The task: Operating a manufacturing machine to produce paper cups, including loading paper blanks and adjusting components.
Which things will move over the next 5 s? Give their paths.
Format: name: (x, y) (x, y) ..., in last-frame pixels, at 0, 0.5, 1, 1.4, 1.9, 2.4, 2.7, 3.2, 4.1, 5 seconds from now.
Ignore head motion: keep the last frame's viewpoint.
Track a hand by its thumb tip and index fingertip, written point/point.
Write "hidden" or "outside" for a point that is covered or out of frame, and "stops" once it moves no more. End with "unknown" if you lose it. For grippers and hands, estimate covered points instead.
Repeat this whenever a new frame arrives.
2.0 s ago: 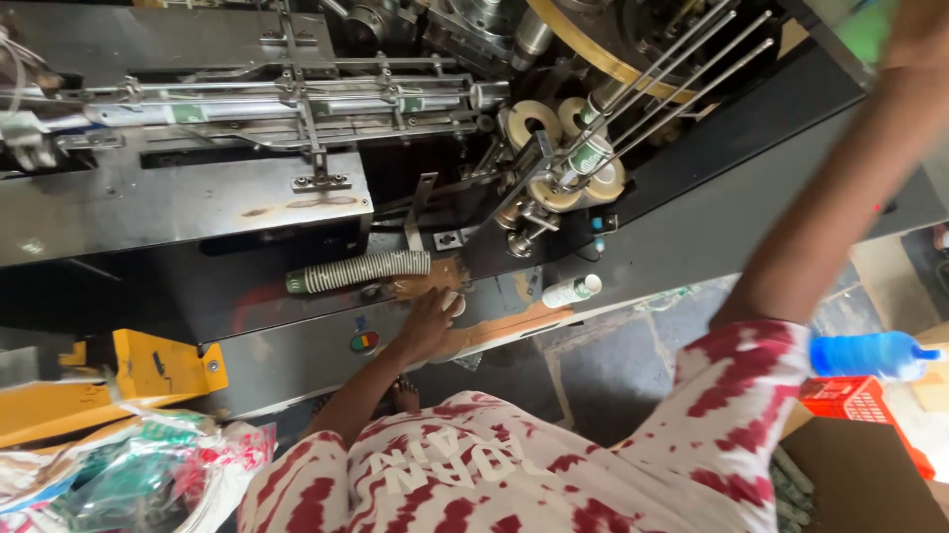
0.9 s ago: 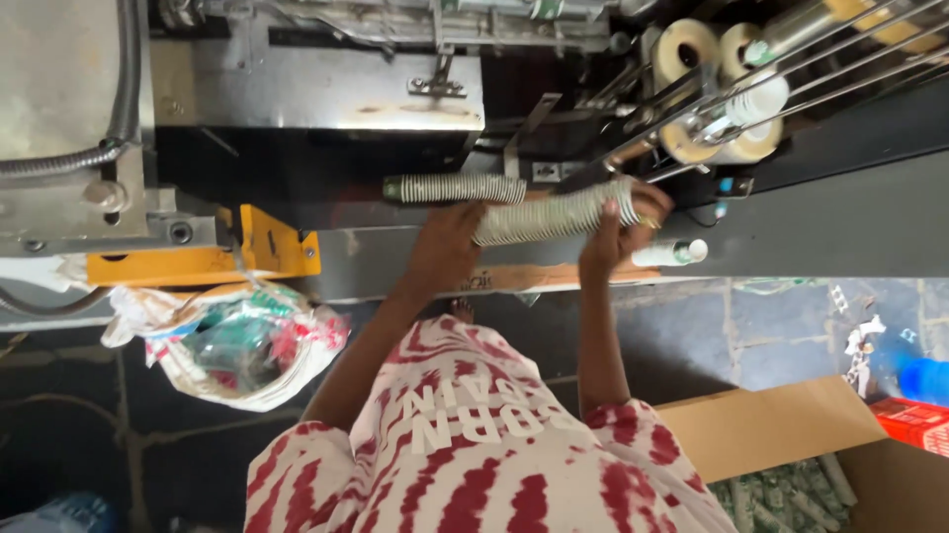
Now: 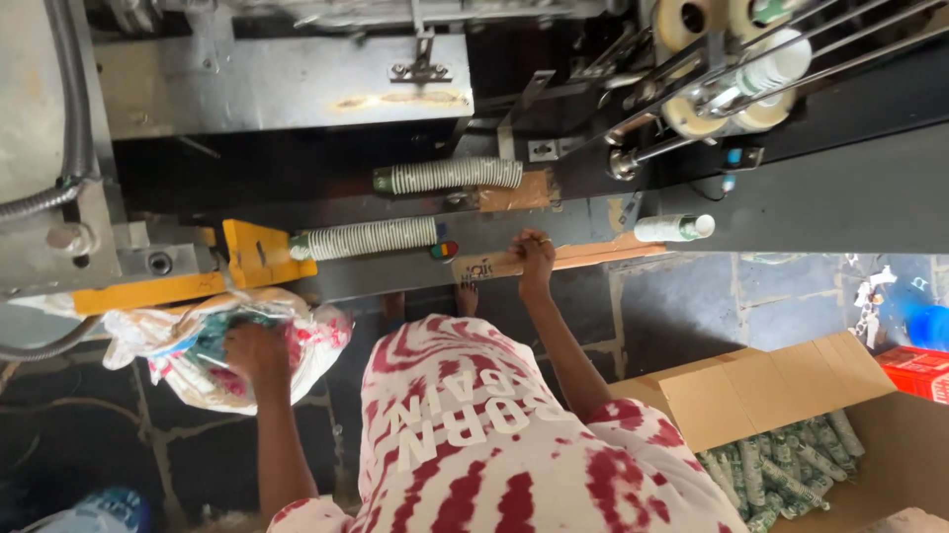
clear plastic sleeve with green print: hidden hidden hidden (237, 326) (359, 296) (444, 263) (479, 269) (473, 279) (461, 359) (337, 251)
left hand: (268, 331)/(247, 336) (278, 344)/(275, 348) (298, 324)/(287, 327) (258, 333)/(219, 346) (403, 319)/(399, 314) (424, 233)/(420, 230) (474, 268)/(469, 261) (464, 261)/(468, 252) (441, 382)/(417, 376) (311, 230)/(309, 199)
right hand: (525, 237)/(526, 234) (411, 290)/(406, 266) (402, 251)/(402, 245) (435, 256)/(435, 252) (408, 281)/(400, 275) (477, 266)/(480, 262) (493, 252)/(499, 220) (490, 261)/(484, 260) (491, 378)/(514, 365) (403, 274)/(407, 239)

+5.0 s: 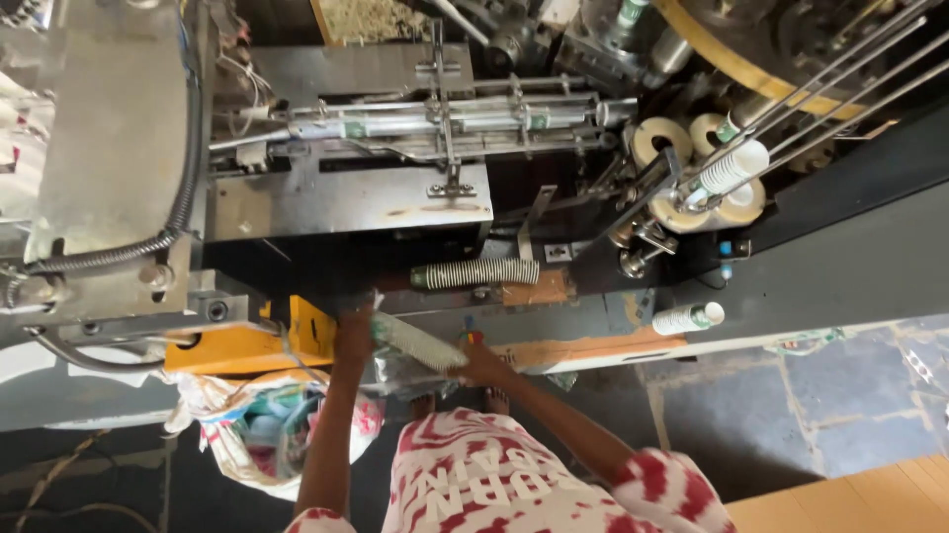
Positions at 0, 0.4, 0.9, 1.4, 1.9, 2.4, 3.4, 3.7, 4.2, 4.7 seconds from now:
long stack of paper cups: (418, 343) (477, 370) (472, 381) (474, 374) (503, 357) (491, 363) (495, 349) (492, 375) (514, 336) hidden
clear plastic sleeve with green print: (389, 352) (445, 339) (453, 341) (474, 371) (517, 350) (493, 353) (494, 346) (492, 372) (514, 335) (461, 335)
left hand: (369, 333)/(370, 307) (427, 323)/(436, 287) (455, 373)/(465, 353) (484, 385)/(489, 345) (505, 385)/(502, 361) (487, 348)/(487, 335) (484, 323)/(487, 308) (467, 333)/(471, 322) (475, 337)/(478, 325) (465, 339)/(468, 333)
right hand: (445, 373)/(450, 341) (464, 344)/(470, 310) (471, 374)/(471, 342) (460, 359)/(456, 333) (509, 347)/(502, 355) (515, 329)/(511, 321) (494, 319)/(493, 313) (481, 333)/(484, 319) (480, 337)/(486, 331) (473, 350)/(474, 342)

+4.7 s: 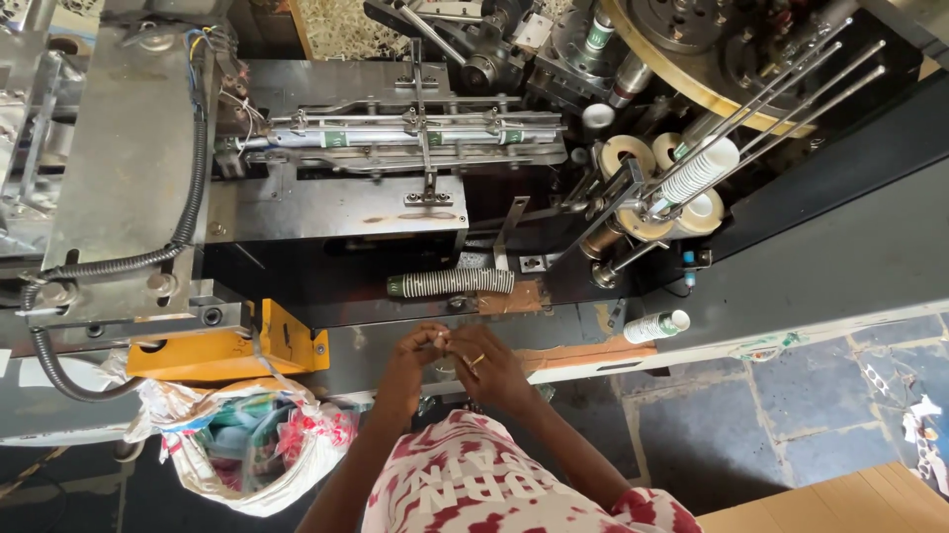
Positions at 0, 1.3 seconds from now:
clear plastic sleeve with green print: (443, 342) outside
left hand: (448, 347)/(451, 340) (493, 384)/(497, 360)
right hand: (454, 357)/(455, 349) (872, 516)/(884, 523)

